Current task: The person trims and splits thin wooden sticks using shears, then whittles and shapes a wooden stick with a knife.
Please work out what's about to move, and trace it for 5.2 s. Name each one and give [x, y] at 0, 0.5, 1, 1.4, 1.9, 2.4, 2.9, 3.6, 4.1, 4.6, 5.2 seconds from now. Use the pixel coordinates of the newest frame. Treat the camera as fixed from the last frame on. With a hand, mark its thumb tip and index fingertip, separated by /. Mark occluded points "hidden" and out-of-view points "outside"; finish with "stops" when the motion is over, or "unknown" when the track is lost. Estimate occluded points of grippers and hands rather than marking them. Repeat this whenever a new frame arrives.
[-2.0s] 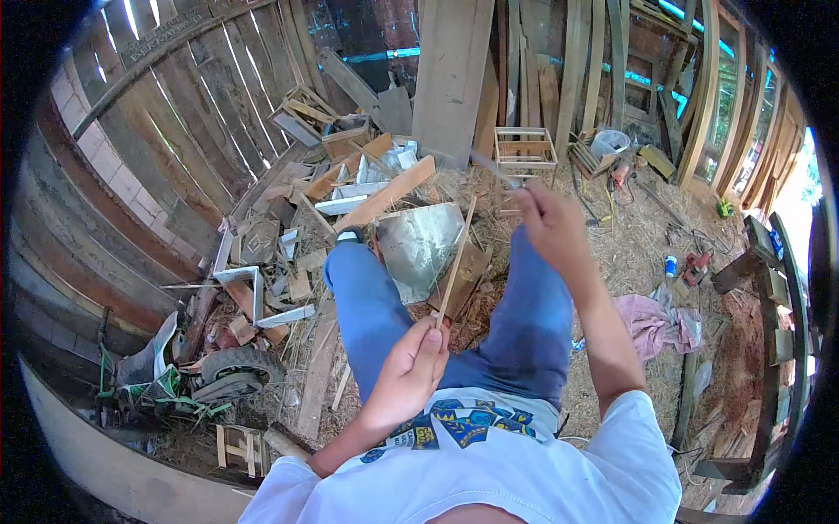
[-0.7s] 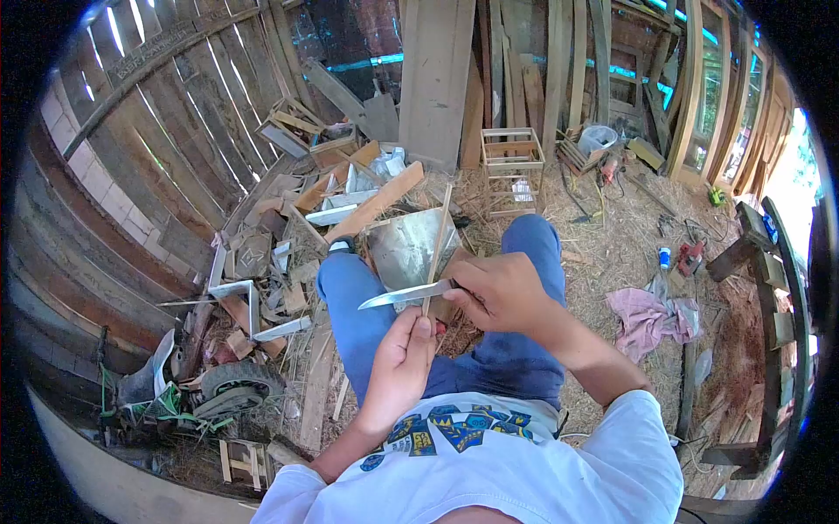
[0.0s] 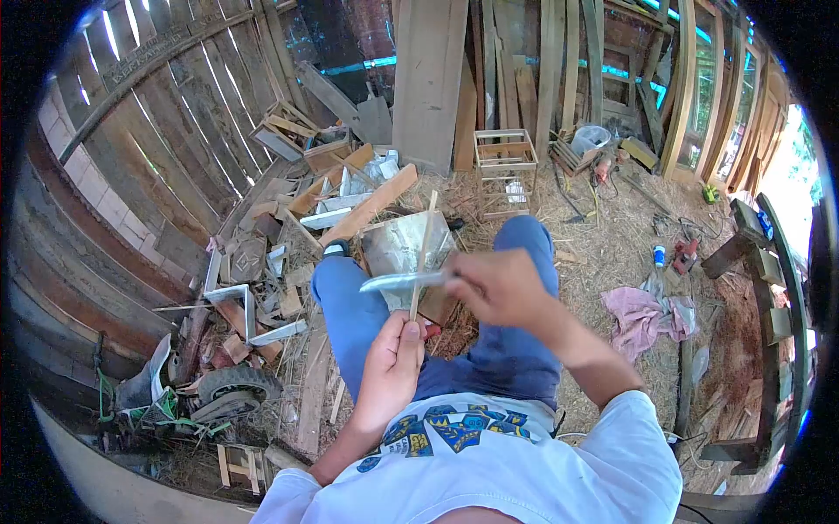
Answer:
thin wooden stick: [423, 255] [442, 270] [414, 249] [422, 252] [424, 267] [426, 267] [407, 253] [421, 254] [420, 261] [442, 278] [436, 270]
knife with dark handle: [425, 279] [511, 176] [418, 295] [415, 306] [458, 214] [422, 257] [420, 279] [413, 295] [426, 282] [484, 183] [448, 226]
left hand: [416, 325]/[432, 330] [427, 342]/[437, 348] [408, 318]/[424, 325] [414, 327]/[422, 325] [415, 331]/[424, 341] [416, 329]/[423, 343] [402, 317]/[416, 322] [410, 324]/[422, 329] [408, 326]/[421, 338] [422, 343]/[436, 355] [426, 337]/[436, 349]
right hand: [456, 279]/[473, 274] [510, 195]/[518, 201] [444, 301]/[455, 290] [439, 309]/[454, 297] [474, 231]/[492, 232] [451, 263]/[463, 260] [445, 284]/[452, 276] [433, 296]/[451, 285] [447, 284]/[464, 278] [489, 208]/[504, 213] [458, 256]/[471, 255]

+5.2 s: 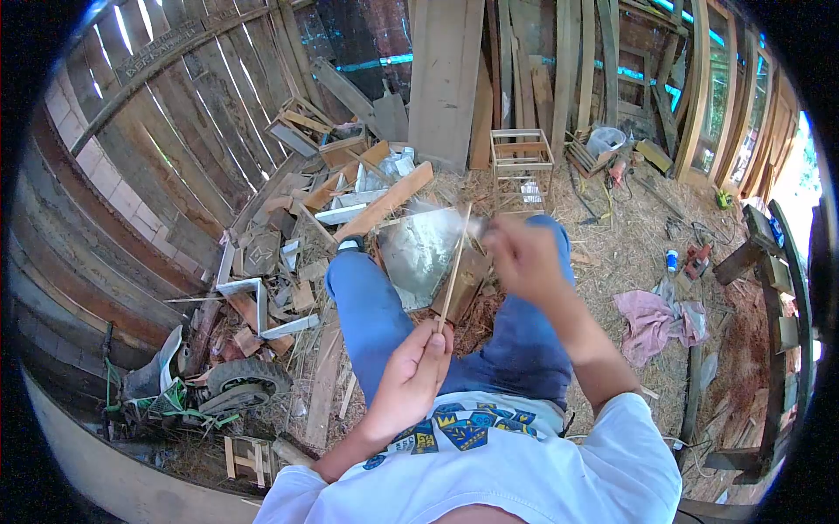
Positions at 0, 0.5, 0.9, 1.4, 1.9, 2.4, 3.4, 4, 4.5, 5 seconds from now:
thin wooden stick: [455, 267] [437, 255] [436, 247] [439, 268] [435, 250] [438, 256] [438, 252] [432, 259] [436, 256] [439, 255]
knife with dark handle: [467, 224] [437, 273] [427, 298] [503, 185] [432, 275] [427, 296] [426, 297] [464, 225] [433, 283] [436, 274]
left hand: [442, 334]/[452, 347] [426, 318]/[441, 328] [425, 315]/[438, 324] [428, 327]/[440, 333] [423, 317]/[431, 332] [424, 320]/[438, 329] [424, 316]/[439, 329] [418, 322]/[428, 337] [425, 321]/[435, 336] [428, 324]/[439, 336]
right hand: [476, 254]/[489, 254] [466, 280]/[475, 273] [452, 306]/[473, 297] [514, 209]/[527, 214] [457, 283]/[475, 277] [456, 299]/[468, 294] [452, 303]/[468, 293] [487, 238]/[499, 237] [459, 288]/[477, 282] [460, 283]/[482, 276]

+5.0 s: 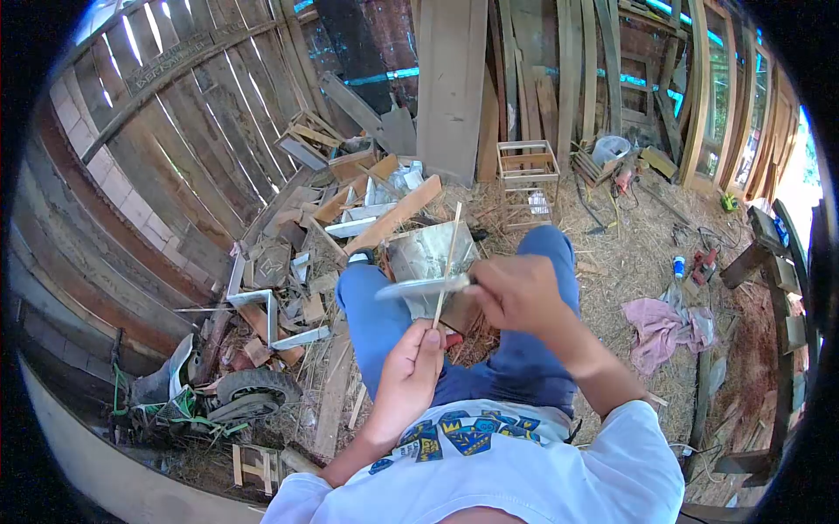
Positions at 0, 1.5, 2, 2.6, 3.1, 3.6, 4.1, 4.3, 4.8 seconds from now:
knife with dark handle: [444, 284] [510, 188] [435, 302] [499, 194] [433, 301] [474, 234] [433, 300] [469, 227] [497, 186]
right hand: [467, 292]/[488, 286] [525, 208]/[531, 213] [459, 310]/[478, 301] [513, 224]/[528, 228] [458, 307]/[477, 299] [499, 244]/[512, 247] [457, 305]/[478, 294] [489, 245]/[509, 245] [517, 206]/[530, 211]

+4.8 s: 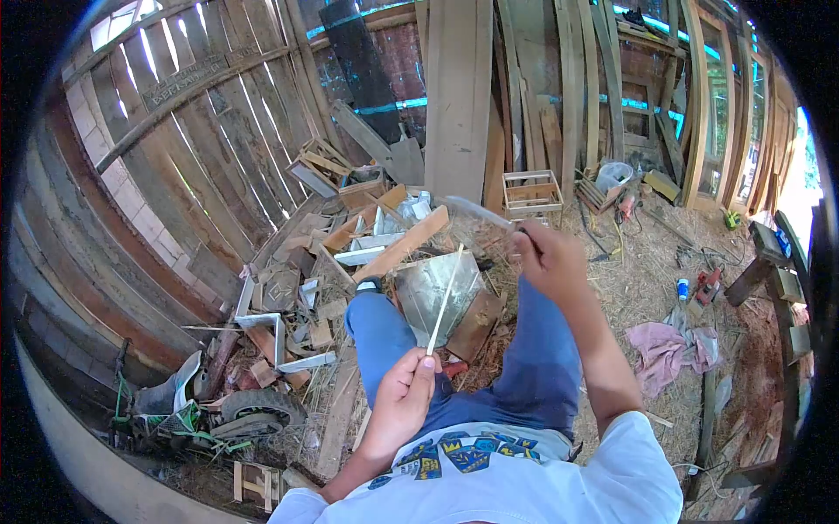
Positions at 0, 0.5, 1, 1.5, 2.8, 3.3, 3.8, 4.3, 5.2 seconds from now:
thin wooden stick: [446, 299] [450, 294] [443, 278] [445, 281] [446, 284] [464, 307] [452, 287] [442, 292] [446, 292]
knife with dark handle: [498, 220] [491, 224] [445, 288] [439, 302] [432, 333] [506, 218] [431, 339] [496, 236] [479, 268]
left hand: [431, 357]/[439, 370] [435, 358]/[441, 363] [425, 344]/[429, 347] [427, 347]/[433, 353] [434, 351]/[443, 359] [438, 369]/[446, 380] [432, 354]/[448, 359] [429, 355]/[441, 372] [428, 351]/[442, 371]
right hand: [517, 239]/[529, 244] [497, 260]/[511, 262] [468, 299]/[485, 296] [461, 316]/[480, 308] [457, 339]/[476, 327] [519, 245]/[532, 252] [456, 345]/[482, 334] [513, 258]/[527, 265] [496, 285]/[514, 285]

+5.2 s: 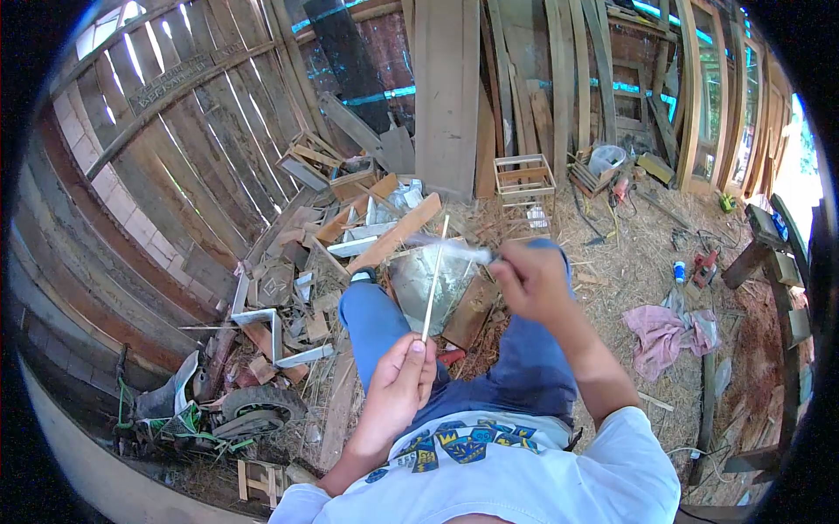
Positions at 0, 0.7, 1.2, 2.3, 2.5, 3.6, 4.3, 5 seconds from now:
thin wooden stick: [435, 279] [436, 291] [437, 289] hidden hidden [436, 290] [438, 297] [438, 282]
knife with dark handle: [469, 253] [476, 244] [430, 298] [435, 291] [434, 290] [445, 274] [435, 309] [438, 298]
right hand: [487, 270]/[506, 270] [493, 259]/[508, 264] [457, 307]/[484, 300] [460, 290]/[483, 285] [462, 285]/[484, 283] [465, 290]/[487, 292] [466, 306]/[488, 301] [465, 307]/[492, 301]

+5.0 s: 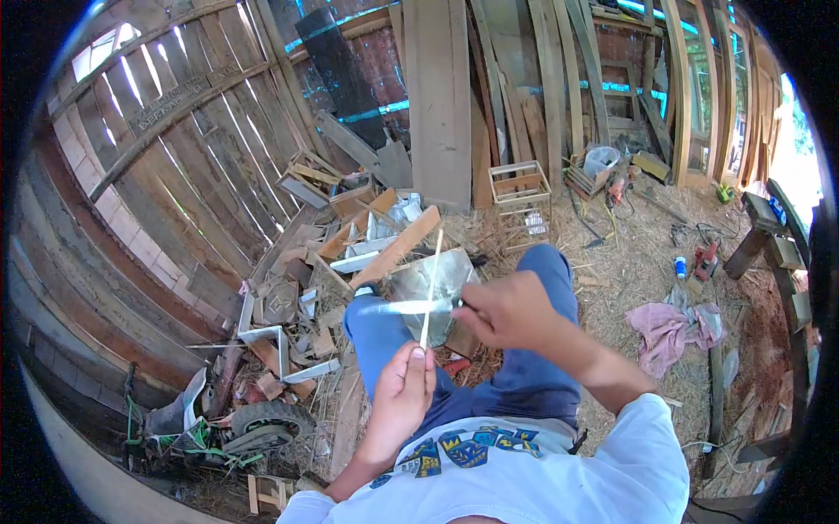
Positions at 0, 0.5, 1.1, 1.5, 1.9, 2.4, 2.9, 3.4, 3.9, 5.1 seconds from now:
thin wooden stick: [431, 291] [431, 292] [426, 292] [418, 290] [429, 297] [429, 300] [425, 311] [421, 305] [427, 310] [425, 312]
knife with dark handle: [433, 307] [430, 311] [432, 295] [423, 293] [435, 289] [444, 269] [446, 238] [442, 271] [421, 319] [455, 235]
right hand: [459, 313]/[485, 307] [459, 303]/[483, 299] [455, 302]/[482, 297] [446, 304]/[471, 299] [452, 299]/[473, 293] [454, 291]/[475, 286] [472, 263]/[486, 270] [459, 287]/[481, 292] [450, 315]/[475, 307] [480, 249]/[498, 256]

